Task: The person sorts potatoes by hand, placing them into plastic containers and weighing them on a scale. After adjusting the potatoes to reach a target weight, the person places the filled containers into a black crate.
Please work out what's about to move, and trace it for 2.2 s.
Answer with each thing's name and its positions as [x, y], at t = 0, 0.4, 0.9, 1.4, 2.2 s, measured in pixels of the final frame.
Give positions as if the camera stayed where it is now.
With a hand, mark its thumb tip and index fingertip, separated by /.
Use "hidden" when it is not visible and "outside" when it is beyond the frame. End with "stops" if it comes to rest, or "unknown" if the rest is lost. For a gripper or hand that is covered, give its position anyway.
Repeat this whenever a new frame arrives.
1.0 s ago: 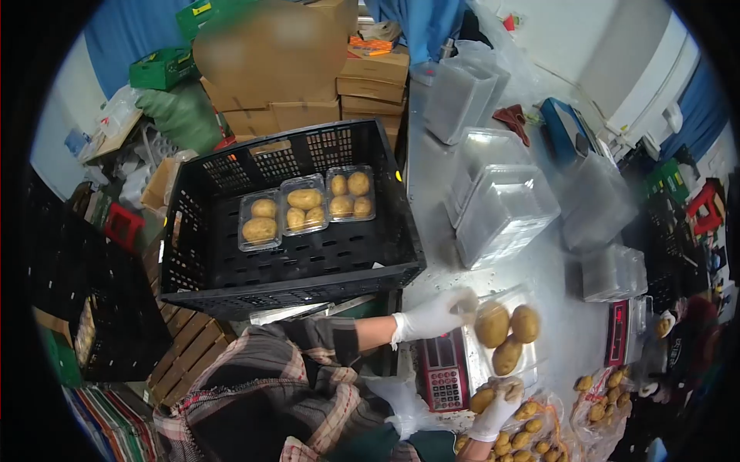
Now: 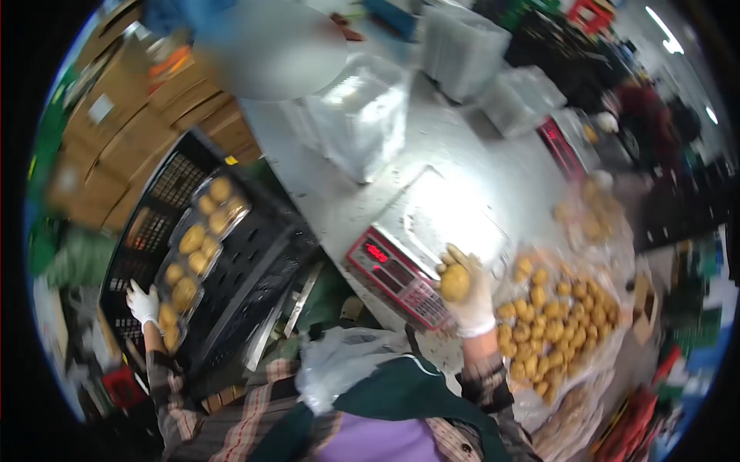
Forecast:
yellow potato: [454, 282] [437, 331] [470, 363] [478, 366] [498, 362]
empty clear plastic container: [350, 98] [343, 83] [324, 72] [322, 65] [417, 50]
left hand: [149, 288]/[135, 280] [370, 107]/[368, 93] [355, 86]/[355, 87] [348, 83]/[352, 82] [448, 148]/[447, 141]
right hand: [474, 257]/[448, 250] [443, 309]/[431, 302] [485, 349]/[477, 340] [494, 352]/[487, 345] [508, 350]/[508, 341]

